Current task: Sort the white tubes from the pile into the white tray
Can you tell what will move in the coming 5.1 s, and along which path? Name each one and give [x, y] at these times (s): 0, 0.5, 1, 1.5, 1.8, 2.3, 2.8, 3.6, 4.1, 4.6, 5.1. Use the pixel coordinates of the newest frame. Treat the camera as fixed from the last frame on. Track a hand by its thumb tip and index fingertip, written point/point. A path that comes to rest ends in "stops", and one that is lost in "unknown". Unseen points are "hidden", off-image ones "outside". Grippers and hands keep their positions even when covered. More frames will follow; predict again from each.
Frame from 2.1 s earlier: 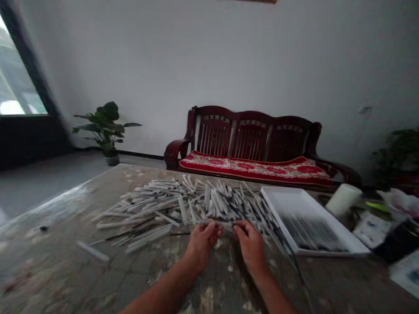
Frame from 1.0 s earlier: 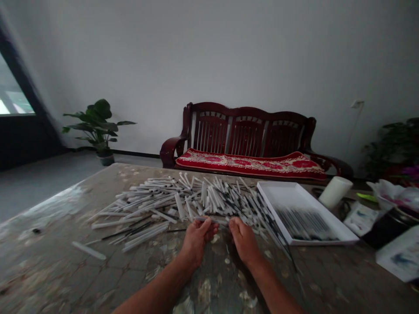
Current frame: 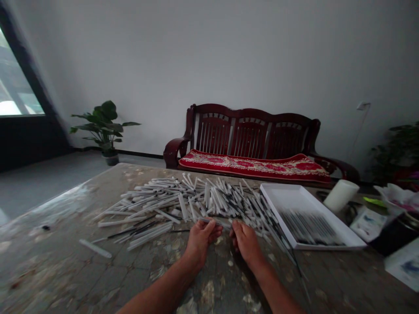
translucent white pen tube: [219, 222] [221, 221] [223, 246] [214, 219] [213, 218] [209, 215] [212, 216] [214, 217] [216, 219] [221, 221] [226, 236]
left hand: [217, 219]/[213, 222] [224, 224]/[221, 221] [228, 237]/[227, 246] [214, 213]/[213, 217] [213, 213]/[212, 215] [208, 211]/[205, 213] [212, 213]/[209, 215] [213, 215]/[210, 216] [216, 216]/[213, 218] [220, 221]/[217, 221] [230, 240]/[229, 236]
right hand: [235, 220]/[232, 236] [239, 218]/[238, 230] [239, 217]/[237, 228] [240, 226]/[236, 224] [235, 232]/[232, 229] [235, 223]/[229, 218] [240, 220]/[236, 213] [233, 222]/[232, 217] [229, 223]/[230, 220] [233, 228]/[233, 219] [232, 233]/[232, 234]

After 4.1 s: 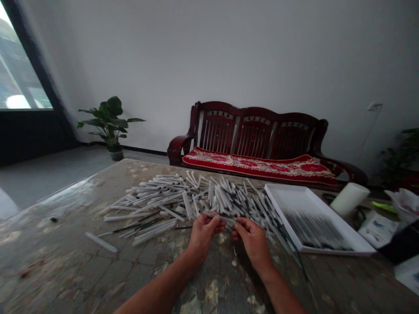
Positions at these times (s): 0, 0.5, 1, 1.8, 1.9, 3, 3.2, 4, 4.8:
translucent white pen tube: [221, 218] [226, 220] [230, 236] [302, 222] [303, 225] hidden hidden hidden hidden
translucent white pen tube: hidden hidden hidden hidden hidden [230, 229] [230, 229] [212, 219] [214, 217]
left hand: [221, 215]/[217, 217] [225, 221]/[221, 220] [235, 240]/[234, 236] [225, 234]/[233, 230] [224, 232]/[232, 230] [226, 241]/[235, 240] [229, 240]/[236, 239] [217, 214]/[215, 216] [217, 213]/[215, 219]
right hand: [234, 223]/[234, 220] [238, 228]/[237, 218] [237, 233]/[236, 234] [301, 215]/[301, 216] [300, 217]/[301, 217] [287, 247]/[285, 249] [278, 239]/[279, 242] [238, 217]/[236, 219] [240, 222]/[236, 222]

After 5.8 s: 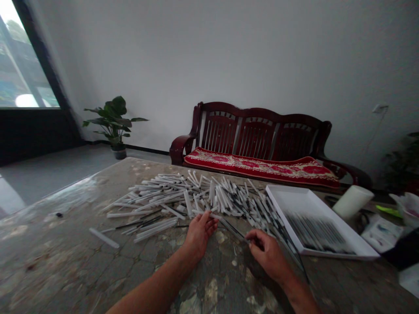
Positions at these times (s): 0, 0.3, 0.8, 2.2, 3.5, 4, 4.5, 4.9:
translucent white pen tube: [211, 215] [211, 216] [211, 215] [220, 219] [221, 216] stops
left hand: [209, 212]/[209, 215] [209, 212]/[209, 213] [209, 212]/[209, 214] [219, 217]/[218, 218] [221, 214]/[220, 215] stops
right hand: [251, 245]/[246, 241] [251, 246]/[246, 241] [253, 243]/[248, 238] [246, 216]/[243, 218] [235, 221]/[235, 220] [238, 225]/[232, 220] [237, 223]/[236, 221] [237, 223]/[236, 220]

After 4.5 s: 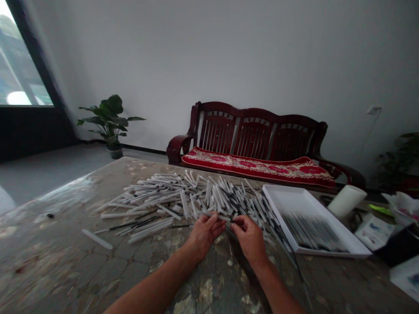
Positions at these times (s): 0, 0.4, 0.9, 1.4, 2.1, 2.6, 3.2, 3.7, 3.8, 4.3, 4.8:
translucent white pen tube: [219, 217] [219, 218] [220, 218] [221, 219] [220, 218] [219, 218] [227, 219] [225, 234] [223, 225] [219, 220] [219, 219]
left hand: [217, 215]/[216, 215] [217, 216]/[216, 216] [219, 216]/[217, 217] [220, 216]/[218, 218] [221, 217]/[218, 219] [220, 216]/[218, 219] [224, 219]/[225, 220] [227, 226]/[226, 232] [225, 220]/[223, 224] [219, 215]/[216, 217] [218, 215]/[214, 216]
right hand: [233, 223]/[232, 221] [233, 223]/[232, 220] [233, 220]/[232, 227] [233, 220]/[232, 229] [233, 220]/[231, 229] [233, 220]/[231, 232] [244, 219]/[242, 229] [254, 220]/[249, 220] [258, 226]/[254, 226] [258, 227]/[251, 222] [240, 228]/[232, 221]

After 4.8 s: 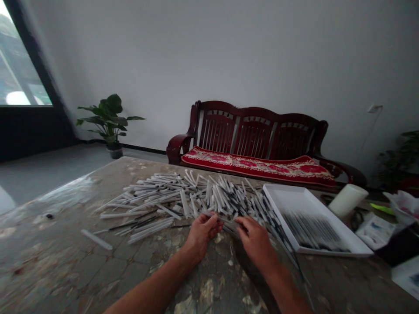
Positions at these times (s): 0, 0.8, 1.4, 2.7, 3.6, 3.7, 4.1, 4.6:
translucent white pen tube: [219, 219] [219, 218] [221, 222] [287, 219] hidden hidden hidden hidden
left hand: [219, 215]/[215, 216] [217, 213]/[213, 216] [221, 217]/[217, 219] [226, 239]/[235, 239] [220, 237]/[226, 236] stops
right hand: [241, 227]/[233, 221] [238, 228]/[232, 224] [235, 228]/[230, 224] [286, 212]/[282, 216] [279, 213]/[275, 212] [268, 212]/[264, 211] [261, 215]/[261, 217] [255, 211]/[254, 211]

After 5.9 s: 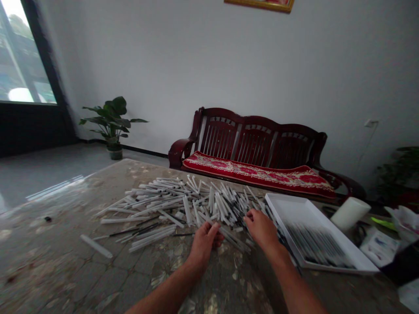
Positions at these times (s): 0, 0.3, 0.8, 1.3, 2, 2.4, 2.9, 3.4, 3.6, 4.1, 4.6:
translucent white pen tube: [221, 229] [219, 228] [213, 225] [213, 224] [214, 225] [225, 234] [216, 223] [217, 223] [219, 226] [220, 227] [222, 228]
thin black pen refill: hidden hidden [247, 236] [237, 237] [235, 237] hidden hidden hidden hidden hidden hidden
left hand: [221, 223]/[219, 228] [219, 221]/[218, 225] [212, 219]/[211, 223] [209, 220]/[209, 223] [213, 219]/[212, 224] [227, 228]/[225, 233] [214, 220]/[212, 223] [215, 221]/[213, 222] [218, 223]/[216, 223] [221, 226]/[218, 225] [222, 226]/[220, 226]
right hand: [243, 219]/[243, 219] [249, 223]/[250, 225] [260, 239]/[260, 245] [254, 248]/[252, 251] [254, 249]/[252, 251] [236, 240]/[241, 245] [236, 225]/[237, 228] [234, 229]/[231, 228] [235, 232]/[234, 228] [235, 232]/[235, 229] [237, 231]/[237, 229]

